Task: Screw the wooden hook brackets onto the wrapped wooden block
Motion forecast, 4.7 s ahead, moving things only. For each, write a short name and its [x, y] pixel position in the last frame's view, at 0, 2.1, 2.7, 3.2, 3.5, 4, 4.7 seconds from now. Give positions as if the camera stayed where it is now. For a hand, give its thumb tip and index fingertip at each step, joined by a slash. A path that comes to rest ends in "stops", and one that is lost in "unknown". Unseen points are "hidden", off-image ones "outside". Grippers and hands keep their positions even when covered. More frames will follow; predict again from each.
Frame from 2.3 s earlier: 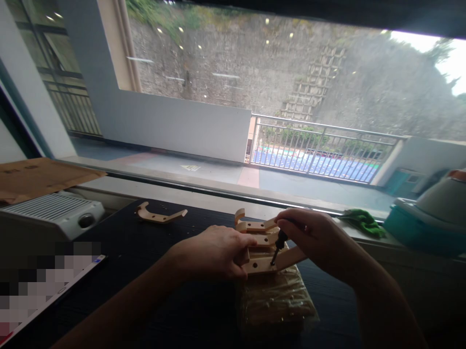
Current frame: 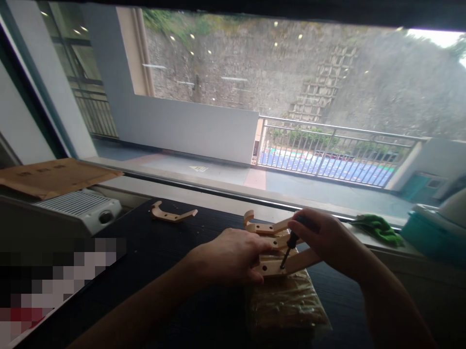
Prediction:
right hand: [288, 224]/[289, 232] [289, 237]/[284, 239] [286, 233]/[287, 239] [286, 229]/[285, 232] [287, 221]/[292, 231] [291, 222]/[291, 228] [291, 218]/[295, 231]

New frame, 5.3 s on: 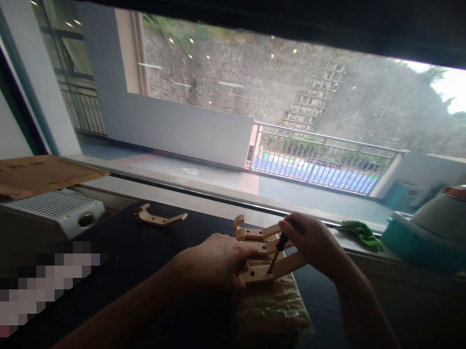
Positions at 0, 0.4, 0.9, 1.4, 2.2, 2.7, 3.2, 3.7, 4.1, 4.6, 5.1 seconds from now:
left hand: [244, 288]/[270, 260] [242, 288]/[269, 261] [242, 286]/[268, 261] [247, 284]/[264, 246] [241, 281]/[241, 254] [238, 277]/[239, 252] stops
right hand: [279, 223]/[281, 233] [280, 230]/[277, 237] [279, 232]/[274, 234] [279, 225]/[280, 236] [276, 230]/[278, 238] [275, 232]/[276, 239] [276, 234]/[273, 238] [279, 235]/[274, 237] [280, 229]/[278, 234] stops

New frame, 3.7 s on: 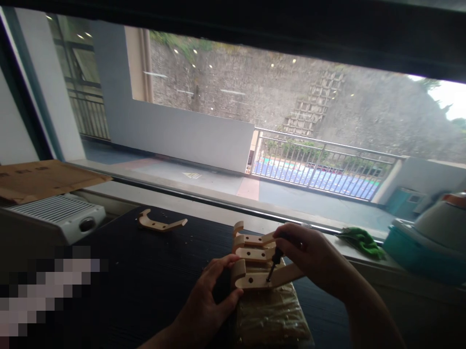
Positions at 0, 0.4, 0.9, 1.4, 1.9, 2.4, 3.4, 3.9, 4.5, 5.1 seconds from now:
right hand: [277, 242]/[273, 244] [279, 236]/[277, 241] [279, 234]/[277, 243] [280, 235]/[277, 243] [280, 239]/[275, 243] [280, 240]/[275, 242] [280, 235]/[278, 241] [277, 235]/[278, 243] [275, 234]/[278, 245] [279, 229]/[284, 241]

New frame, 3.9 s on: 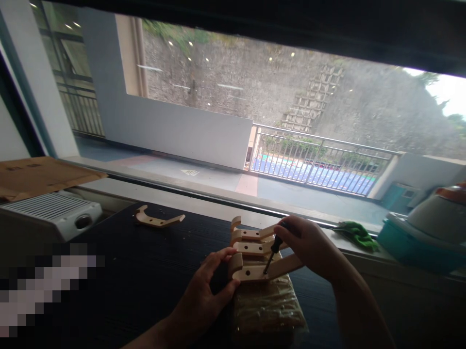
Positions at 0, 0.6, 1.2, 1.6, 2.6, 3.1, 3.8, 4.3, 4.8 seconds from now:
black-handled screwdriver: [276, 245] [275, 244] [277, 243] [271, 248] [272, 245] [275, 245] [277, 245] [276, 246] [273, 255]
right hand: [274, 229]/[275, 237] [271, 228]/[274, 239] [275, 223]/[280, 235] [267, 233]/[268, 237] [269, 227]/[273, 237] [270, 227]/[274, 236] [275, 228]/[277, 237] [272, 230]/[277, 239] [277, 251]/[275, 253]

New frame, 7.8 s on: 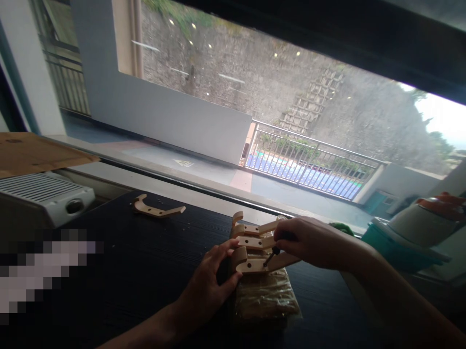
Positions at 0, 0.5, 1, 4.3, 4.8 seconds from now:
black-handled screwdriver: [276, 249] [289, 230] [281, 227] hidden [291, 232]
wooden hook bracket: [158, 212] [158, 212] [156, 216] [123, 233] [123, 233]
left hand: [236, 271]/[239, 243] [240, 274]/[240, 237] [153, 212]/[154, 215] [130, 213]/[128, 209] [234, 234]/[242, 236]
right hand: [274, 241]/[275, 246] [290, 225]/[290, 233] [288, 222]/[284, 226] unknown

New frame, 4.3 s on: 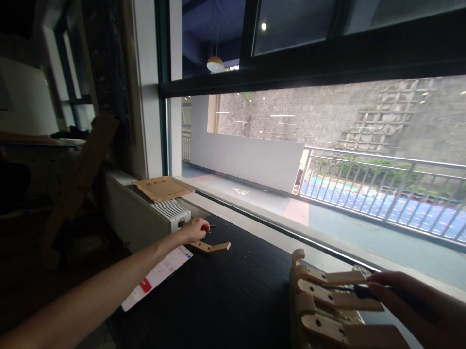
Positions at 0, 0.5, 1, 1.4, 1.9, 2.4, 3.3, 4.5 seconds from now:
black-handled screwdriver: hidden [381, 290] [402, 292] [396, 301] [367, 311] [356, 307] [345, 300] [341, 303]
small dark screw: [212, 228] hidden hidden hidden hidden hidden [323, 314] [324, 315]
left hand: [212, 231]/[211, 227] [300, 270]/[309, 275] [330, 322]/[327, 328] [329, 318]/[345, 318] [322, 320]/[337, 312] [322, 320]/[340, 315] [324, 326]/[324, 313] [324, 322]/[322, 316]

